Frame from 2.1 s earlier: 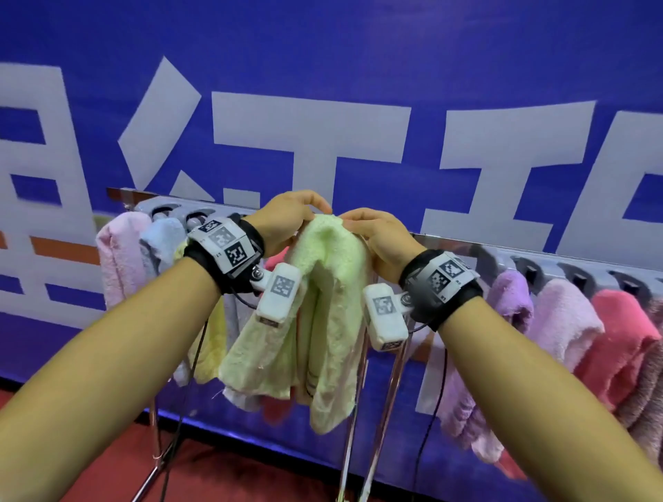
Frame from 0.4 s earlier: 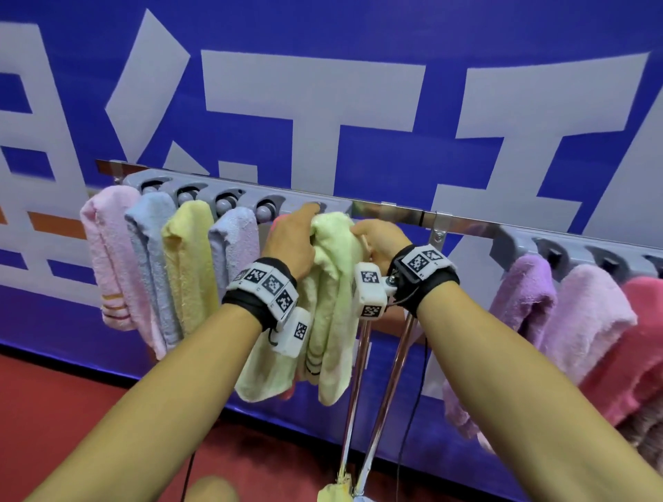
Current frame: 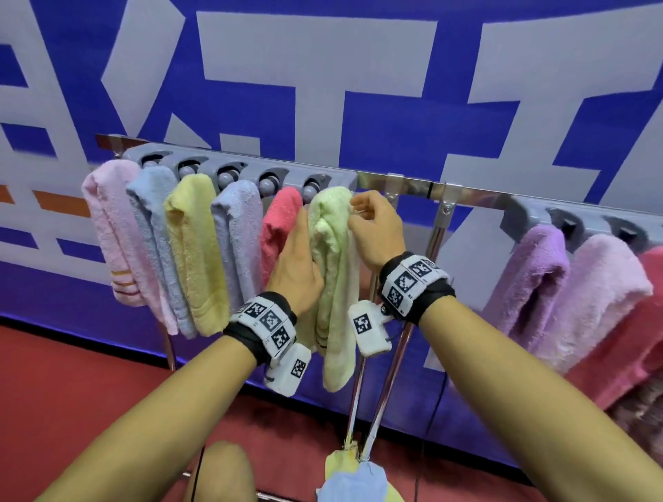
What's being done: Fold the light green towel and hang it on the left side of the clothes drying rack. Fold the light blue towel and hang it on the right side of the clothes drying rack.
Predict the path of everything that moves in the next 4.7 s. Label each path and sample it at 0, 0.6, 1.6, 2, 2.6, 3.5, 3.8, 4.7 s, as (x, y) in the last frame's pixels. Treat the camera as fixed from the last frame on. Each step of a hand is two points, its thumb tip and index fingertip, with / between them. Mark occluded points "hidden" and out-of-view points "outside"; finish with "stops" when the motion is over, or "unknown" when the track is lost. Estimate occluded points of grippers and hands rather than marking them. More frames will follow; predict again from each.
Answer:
light green towel: (334, 277) (331, 262) (327, 270) (327, 269) (315, 331) stops
light blue towel: (354, 484) (354, 484) (354, 484) (354, 484) (354, 484) (354, 484) (354, 484) (363, 455)
left hand: (317, 254)/(308, 206) (326, 290)/(314, 272) (312, 337)/(308, 332) (319, 368)/(310, 376) (378, 379)/(379, 339) (364, 434)/(363, 410) (358, 426)/(358, 419) (339, 459)/(337, 449)
right hand: (347, 219)/(346, 207) (344, 270)/(352, 235) (340, 311)/(349, 300) (322, 352)/(335, 325) (382, 369)/(396, 327) (376, 459)/(379, 444) (360, 480)/(364, 474) outside

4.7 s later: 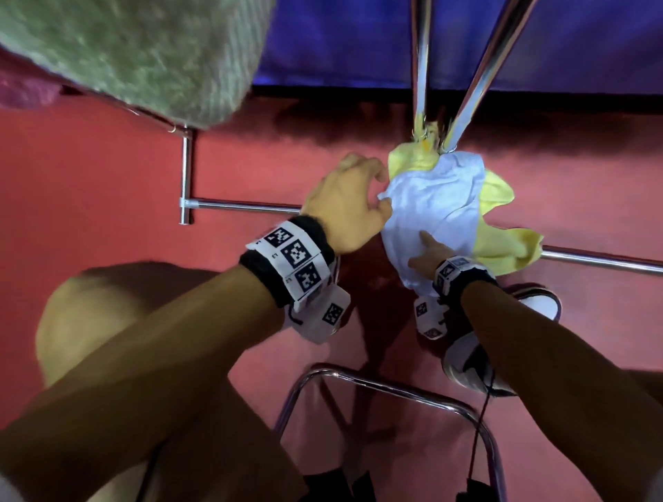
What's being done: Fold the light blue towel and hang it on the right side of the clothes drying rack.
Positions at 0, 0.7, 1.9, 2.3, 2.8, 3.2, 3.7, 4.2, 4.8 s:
light blue towel: (430, 215) (413, 253) (430, 365) (415, 378) (423, 288) (429, 264) (442, 258) (437, 319) (423, 325)
left hand: (386, 200)/(384, 182) (452, 186)/(454, 160) (481, 282)/(456, 266) (485, 359)/(410, 319) (335, 158)/(363, 174) (312, 141)/(308, 177) (287, 155)/(302, 140) (414, 250)/(423, 249) (440, 245)/(451, 195)
right hand: (410, 261)/(424, 229) (432, 196)/(436, 193) (494, 266)/(529, 310) (479, 289)/(505, 327) (506, 287)/(568, 310) outside outside (578, 270)/(589, 270) (485, 262)/(470, 280)

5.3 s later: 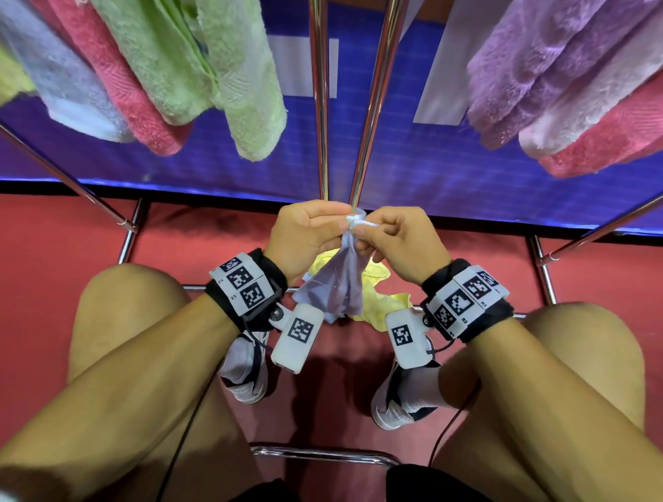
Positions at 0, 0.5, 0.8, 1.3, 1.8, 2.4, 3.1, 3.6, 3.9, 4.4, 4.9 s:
light blue towel: (339, 277) (340, 279) (337, 281) (340, 276) (331, 248) (337, 250) (346, 247) (356, 251) (356, 249) (340, 224) (407, 98)
left hand: (349, 225)/(355, 216) (347, 224)/(353, 215) (351, 229)/(353, 216) (348, 221)/(349, 217) (310, 188)/(311, 186) (301, 190)/(302, 189) (308, 196)/(318, 194) (326, 227)/(325, 218) (324, 231)/(326, 220) (292, 162)/(286, 142) unknown
right hand: (358, 228)/(359, 239) (357, 225)/(359, 238) (352, 226)/(360, 237) (353, 234)/(360, 240) (376, 246)/(384, 251) (399, 240)/(383, 233) (412, 205)/(418, 196) (426, 194)/(430, 196) (426, 191)/(431, 194) (449, 136)/(459, 143) unknown

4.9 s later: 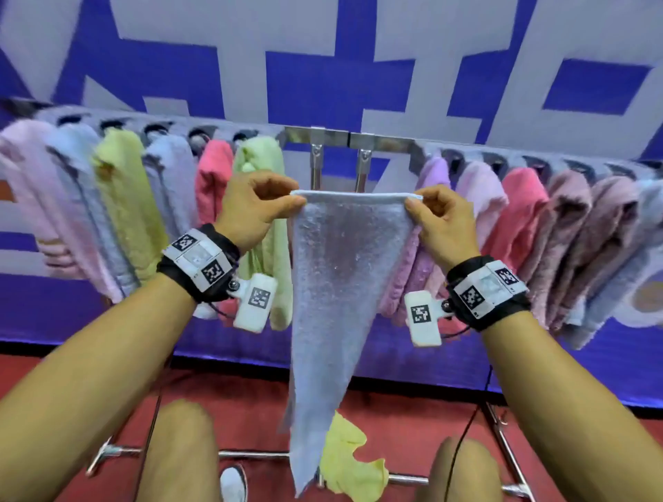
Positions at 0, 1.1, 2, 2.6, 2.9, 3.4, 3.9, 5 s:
light blue towel: (334, 311) (323, 264) (348, 263) (320, 278) (327, 266) (333, 281) (312, 271) (324, 265)
left hand: (299, 203)/(296, 190) (314, 144)/(306, 138) (359, 153)/(359, 151) (341, 175)/(343, 163) (341, 175)/(341, 161) (350, 176)/(348, 162) (332, 158)/(333, 147) (335, 153)/(335, 144)
right hand: (407, 199)/(411, 201) (385, 158)/(367, 148) (356, 160)/(366, 157) (350, 174)/(344, 173) (349, 173)/(348, 168) (348, 172)/(352, 172) (353, 186)/(364, 163) (346, 157)/(345, 164)

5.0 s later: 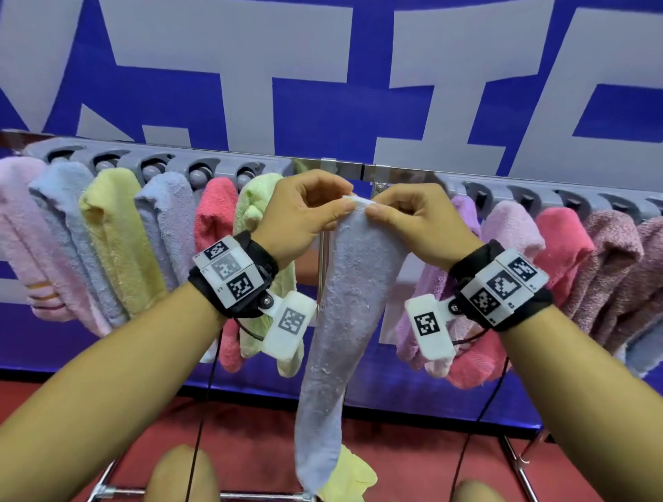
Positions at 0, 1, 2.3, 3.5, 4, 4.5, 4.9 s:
light blue towel: (340, 331) (318, 339) (341, 335) (348, 321) (372, 266) (395, 284) (419, 299)
left hand: (352, 202)/(352, 192) (375, 257)/(366, 274) (390, 253)/(386, 268) (387, 237)/(382, 259) (359, 247)/(360, 247) (397, 228)/(402, 232) (420, 250)/(429, 238)
right hand: (364, 207)/(363, 213) (371, 235)/(370, 235) (390, 280)/(358, 242) (378, 251)/(365, 254) (406, 236)/(413, 240) (420, 239)/(421, 234) (453, 257)/(444, 255)

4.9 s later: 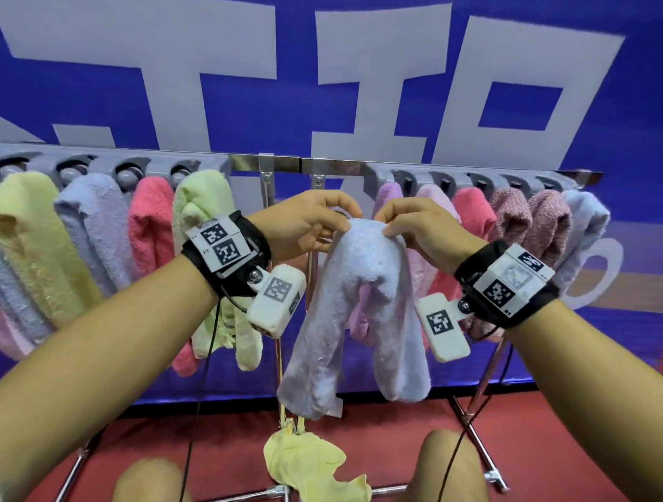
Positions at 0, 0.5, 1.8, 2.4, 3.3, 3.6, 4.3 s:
light blue towel: (357, 274) (371, 267) (402, 270) (395, 274) (363, 251) (357, 261) (373, 262)
left hand: (354, 231)/(361, 219) (374, 201)/(378, 190) (384, 183)/(398, 176) (413, 219)/(409, 210) (381, 290)/(344, 234) (347, 267)/(345, 252) (374, 283)/(360, 264)
right hand: (383, 234)/(374, 233) (412, 207)/(415, 204) (408, 179)/(395, 180) (376, 290)/(388, 256) (319, 326)/(326, 317) (350, 296)/(376, 273) (372, 306)/(377, 290)

